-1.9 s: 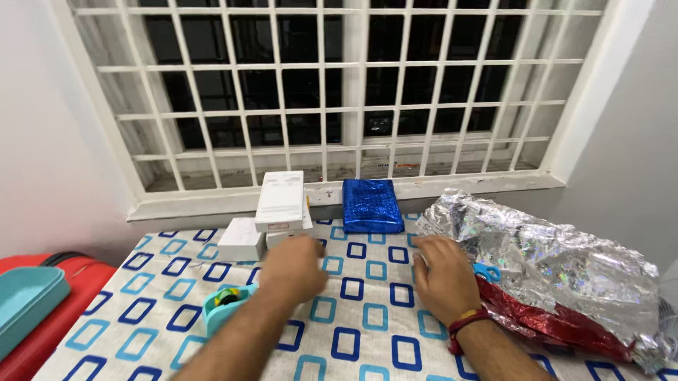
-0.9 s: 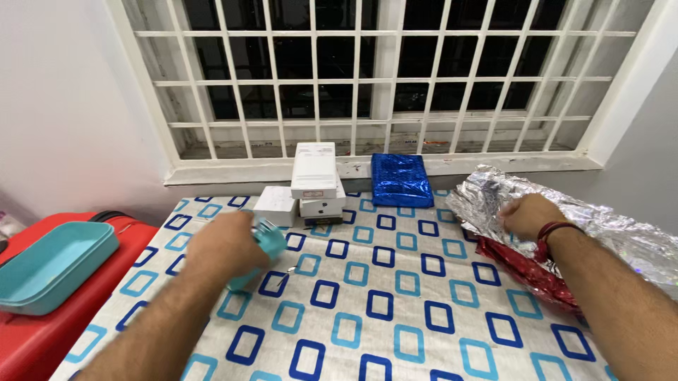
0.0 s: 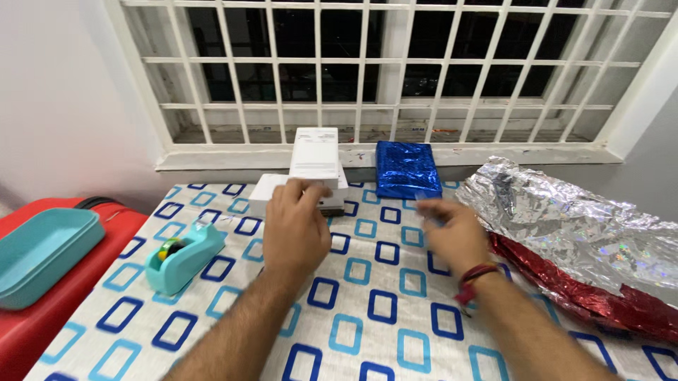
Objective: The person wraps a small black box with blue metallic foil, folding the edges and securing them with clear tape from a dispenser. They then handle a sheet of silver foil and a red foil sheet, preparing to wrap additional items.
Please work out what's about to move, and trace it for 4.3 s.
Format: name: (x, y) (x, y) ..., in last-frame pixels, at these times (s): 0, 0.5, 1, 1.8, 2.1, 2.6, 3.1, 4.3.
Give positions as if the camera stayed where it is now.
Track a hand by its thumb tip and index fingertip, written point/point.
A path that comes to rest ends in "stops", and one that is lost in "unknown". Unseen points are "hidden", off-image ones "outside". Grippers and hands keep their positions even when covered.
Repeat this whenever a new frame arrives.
silver and orange foil sheet: (572, 228) (572, 228) (572, 228) (564, 225) (514, 191) (499, 195) (508, 200) (517, 203)
left hand: (315, 216)/(325, 195) (280, 196)/(280, 187) (445, 218)/(439, 218) (476, 156)/(474, 166) (398, 163)/(407, 166) (404, 192)/(405, 201) (388, 184)/(392, 191) (396, 228)/(393, 204)
right hand: (429, 219)/(420, 204) (527, 233)/(520, 228) (530, 226)/(522, 224) (600, 238)/(600, 234) (588, 232)/(597, 227) (549, 274)/(549, 259) (585, 269)/(588, 261) (452, 238)/(445, 232)

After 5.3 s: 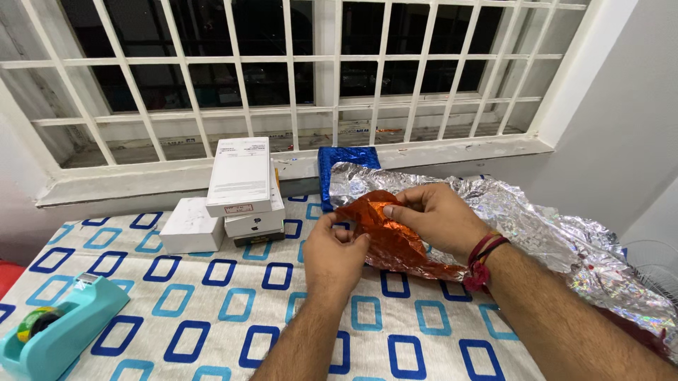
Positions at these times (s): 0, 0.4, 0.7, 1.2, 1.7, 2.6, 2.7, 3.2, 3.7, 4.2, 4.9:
silver and orange foil sheet: (445, 217) (431, 228) (473, 219) (422, 239) (416, 238) (452, 212) (458, 212) (422, 220) (461, 222) (468, 224) (468, 234)
left hand: (365, 239)/(345, 218) (361, 239)/(351, 225) (357, 229)/(358, 234) (357, 233)/(356, 238) (361, 230)/(357, 233) (365, 235)/(366, 236) (366, 235)/(364, 236) (353, 228)/(349, 223) (346, 236)/(343, 236) (353, 237)/(339, 221) (366, 217)/(349, 214)
right hand: (387, 211)/(386, 220) (392, 205)/(393, 204) (370, 240)/(374, 214) (385, 214)/(372, 203) (377, 205)/(367, 189) (376, 206)/(373, 191) (379, 204)/(377, 189) (445, 183)/(440, 170) (521, 156)/(512, 133) (387, 217)/(380, 201) (379, 224)/(373, 194)

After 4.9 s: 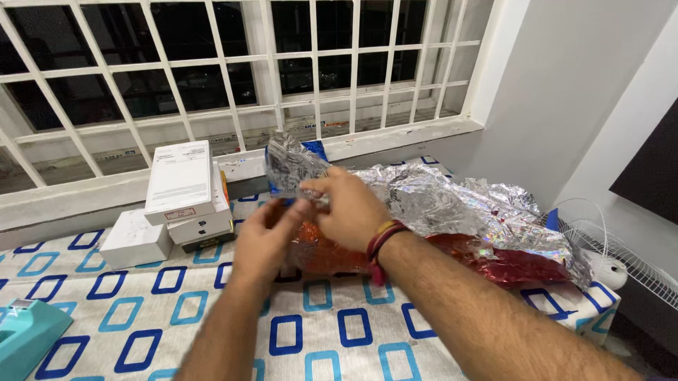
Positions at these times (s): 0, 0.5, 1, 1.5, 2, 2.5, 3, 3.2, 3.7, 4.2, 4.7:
silver and orange foil sheet: (397, 212) (346, 229) (347, 232) (374, 206) (396, 195) (396, 206) (388, 218) (381, 217) (379, 207) (378, 201) (374, 204)
blue-handled scissors: hidden hidden (482, 253) (505, 223) (558, 193) (569, 257) (555, 250) hidden hidden hidden hidden
left hand: (301, 208)/(290, 208) (266, 191)/(267, 192) (254, 203)/(241, 204) (235, 212)/(242, 209) (239, 220)/(242, 221) (235, 222)/(239, 219) (255, 213)/(236, 214) (260, 220)/(194, 194) (395, 272)/(390, 211) (365, 214)/(360, 220) (358, 218)/(359, 225)
right hand: (315, 213)/(308, 185) (478, 207)/(472, 201) (436, 227)/(445, 229) (496, 189)/(495, 196) (577, 182)/(574, 171) (598, 243)/(597, 235) (551, 221)/(558, 219) (528, 229)/(565, 209) (435, 233)/(428, 222) (414, 243)/(400, 229) (408, 242)/(397, 232)

